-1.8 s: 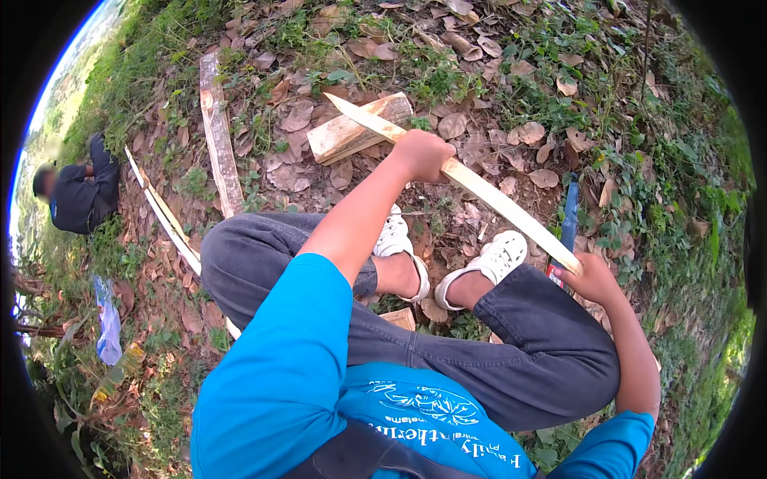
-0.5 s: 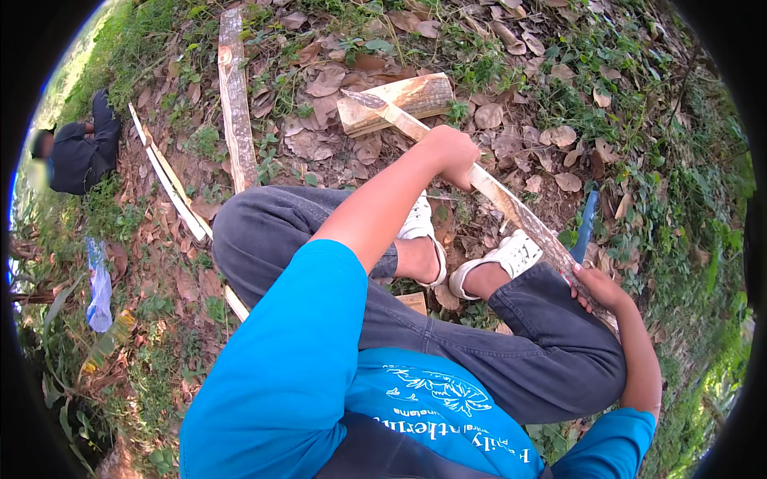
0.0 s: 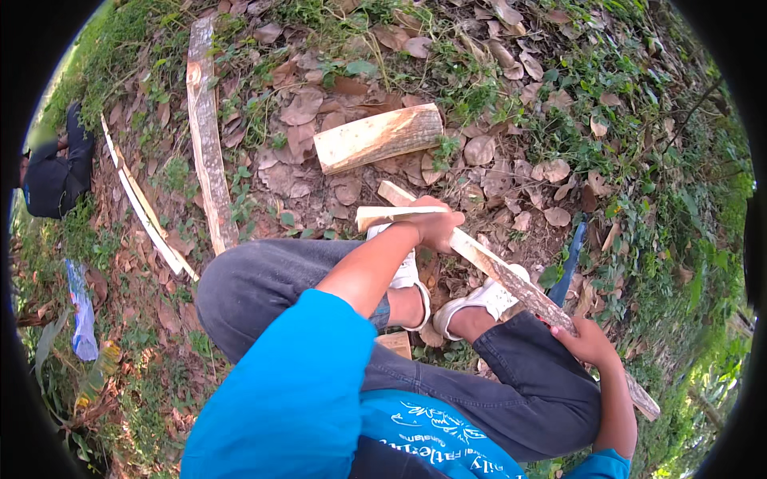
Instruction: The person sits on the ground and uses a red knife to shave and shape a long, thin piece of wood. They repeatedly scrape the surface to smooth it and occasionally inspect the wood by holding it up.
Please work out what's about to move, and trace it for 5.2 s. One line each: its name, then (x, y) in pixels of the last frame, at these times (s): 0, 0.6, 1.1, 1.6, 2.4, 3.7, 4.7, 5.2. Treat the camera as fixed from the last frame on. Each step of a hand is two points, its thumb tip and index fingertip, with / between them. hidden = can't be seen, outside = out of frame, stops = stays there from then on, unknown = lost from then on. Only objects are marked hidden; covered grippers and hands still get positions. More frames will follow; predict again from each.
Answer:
long curved wooden strip: (521, 290) (514, 249) (534, 221) (540, 237) (582, 233) (556, 256) (562, 292) (570, 284)
short notched wooden block: (379, 138) (379, 138) (379, 138) (379, 138) (369, 123) (360, 143) (370, 154) (371, 150)
small pointed wood sliver: (386, 216) (341, 197) stops
left hand: (444, 247)/(442, 227) (453, 236)/(448, 212) (394, 225)/(406, 204) (260, 138)/(293, 139) (333, 133)/(317, 136) (387, 177)/(392, 144) (396, 195)/(418, 169) (394, 194)/(417, 162)
right hand: (553, 329)/(564, 331) (571, 301)/(580, 300) (584, 276)/(606, 257) (580, 290)/(599, 279) (599, 280)/(612, 282) (597, 296)/(600, 317) (590, 319)/(593, 339) (593, 311)/(598, 328)

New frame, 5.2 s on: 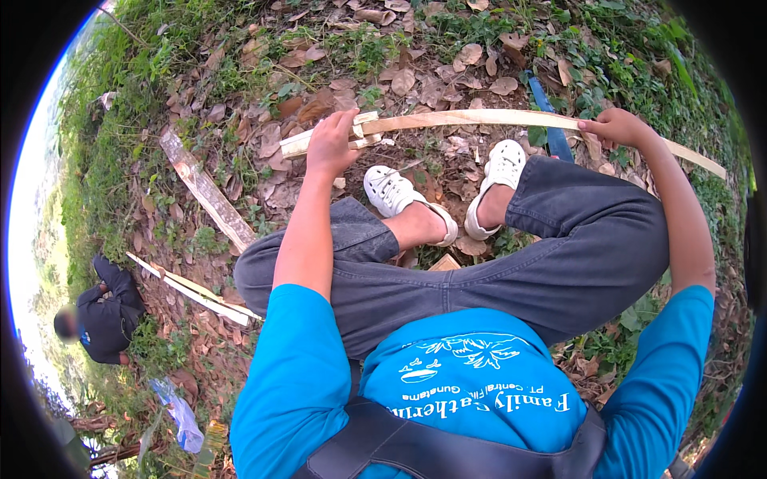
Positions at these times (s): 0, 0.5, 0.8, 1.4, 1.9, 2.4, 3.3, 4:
long curved wooden strip: (545, 120) (544, 118) (544, 119) (546, 116) (546, 113) (535, 84) (505, 99) (493, 138)
short notched wooden block: (332, 134) (330, 135) (329, 135) (327, 132) (326, 131) (303, 115) (329, 128) (343, 131)
left hand: (359, 146)/(355, 112) (356, 147)/(354, 113) (357, 146)/(353, 110) (353, 142)/(362, 114) (351, 136)/(346, 100) (317, 111)/(267, 99) (335, 141)/(307, 117) (335, 154)/(331, 132)
right hand: (579, 123)/(605, 142) (579, 122)/(609, 139) (580, 126)/(609, 135) (578, 123)/(607, 131) (587, 122)/(616, 132) (585, 103)/(610, 113) (585, 113)/(600, 119) (579, 138)/(594, 135)

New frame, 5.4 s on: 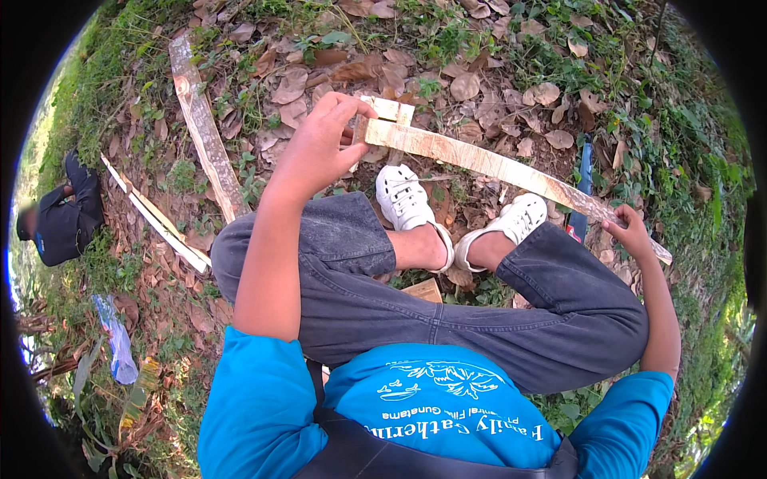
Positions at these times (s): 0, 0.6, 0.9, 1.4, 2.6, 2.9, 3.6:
long curved wooden strip: (524, 177) (523, 177) (521, 175) (521, 175) (557, 162) (562, 158) (612, 188)
short notched wooden block: (383, 122) (383, 121) (383, 120) (383, 120) (394, 141) (403, 135) (439, 145)
left hand: (363, 145)/(370, 116) (378, 154)/(379, 117) (375, 150)/(376, 118) (370, 148)/(374, 117) (370, 158)/(409, 108) (377, 152)/(406, 98) (440, 162)/(446, 118)
right hand: (605, 223)/(617, 218) (605, 223)/(617, 220) (605, 222)/(617, 219) (604, 224)/(617, 220) (638, 201)/(644, 214) (640, 203)/(648, 217) (697, 251)/(709, 271)

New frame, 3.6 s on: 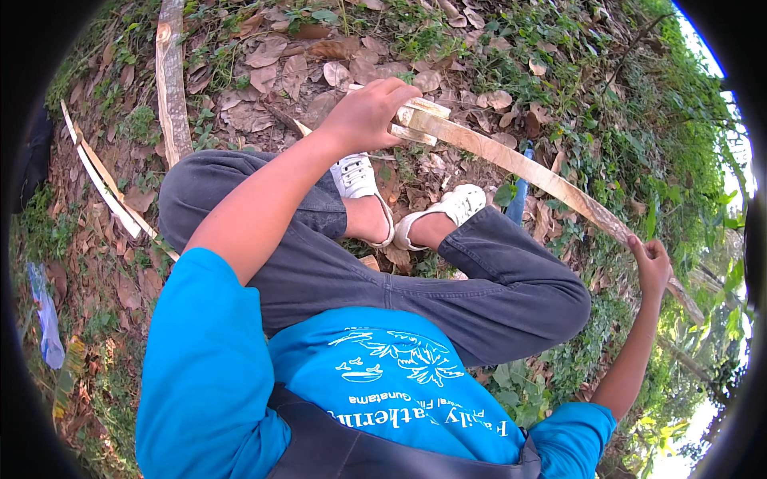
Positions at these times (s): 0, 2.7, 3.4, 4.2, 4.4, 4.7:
long curved wooden strip: (551, 183) hidden (526, 175) (491, 148) (496, 143) (501, 131)
short notched wooden block: (405, 117) (382, 130) (374, 115) (378, 93) stops
left hand: (402, 133)/(417, 94) (393, 172)/(426, 118) (351, 131)/(388, 91) (376, 95)/(389, 71) (383, 87)/(391, 70) (379, 85)/(384, 60)

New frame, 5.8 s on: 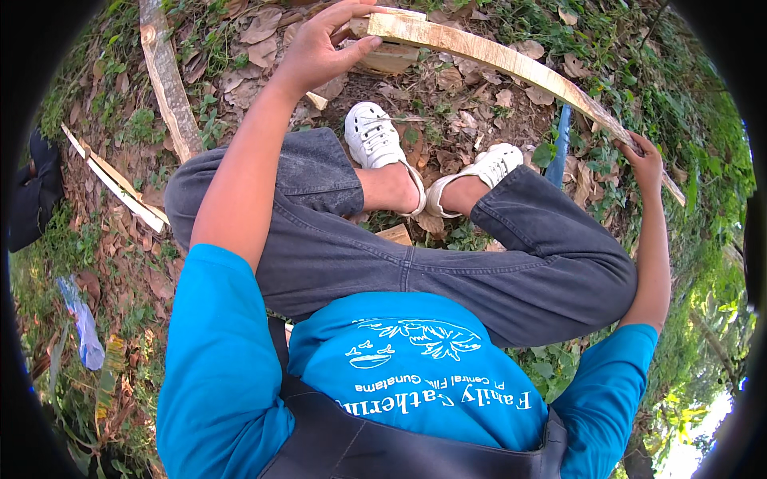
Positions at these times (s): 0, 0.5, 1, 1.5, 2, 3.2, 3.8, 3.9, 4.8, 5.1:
long curved wooden strip: (539, 75) (539, 74) (536, 60) (548, 65) (543, 57) (548, 46) outside outside outside outside
red-handled pruning saw: (557, 163) (557, 163) (557, 163) (557, 163) (557, 163) (557, 163) (557, 163) (575, 176) (526, 84) (466, 72)
left hand: (374, 42)/(383, 7) (378, 30)/(378, 5) (379, 21)/outside (375, 22)/outside outside outside outside outside outside outside
right hand: (619, 143)/(627, 131) (610, 136)/(621, 128) (607, 121)/(615, 112) (616, 111)/(618, 118) (616, 103)/(618, 108) (556, 204)/(556, 210) (499, 203)/(498, 210) (513, 204)/(509, 210) (544, 177)/(550, 182) (470, 150)/(487, 158)

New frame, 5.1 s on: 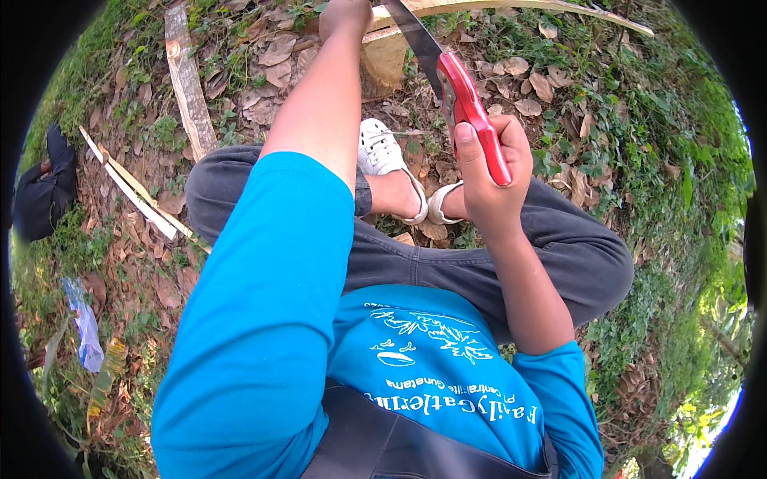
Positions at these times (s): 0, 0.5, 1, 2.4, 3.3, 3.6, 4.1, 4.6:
long curved wooden strip: (503, 4) (503, 3) (479, 7) (421, 13) (380, 20) stops
red-handled pruning saw: (446, 66) (437, 71) (440, 74) (415, 37) (405, 20) (411, 33) (446, 97) (458, 126)
right hand: (456, 127)/(472, 135) (445, 131)/(462, 139) (442, 135)/(461, 142) (418, 88)/(436, 101) (408, 62)/(424, 72) (416, 83)/(438, 96) (446, 154)/(462, 165) (458, 184)/(473, 191)

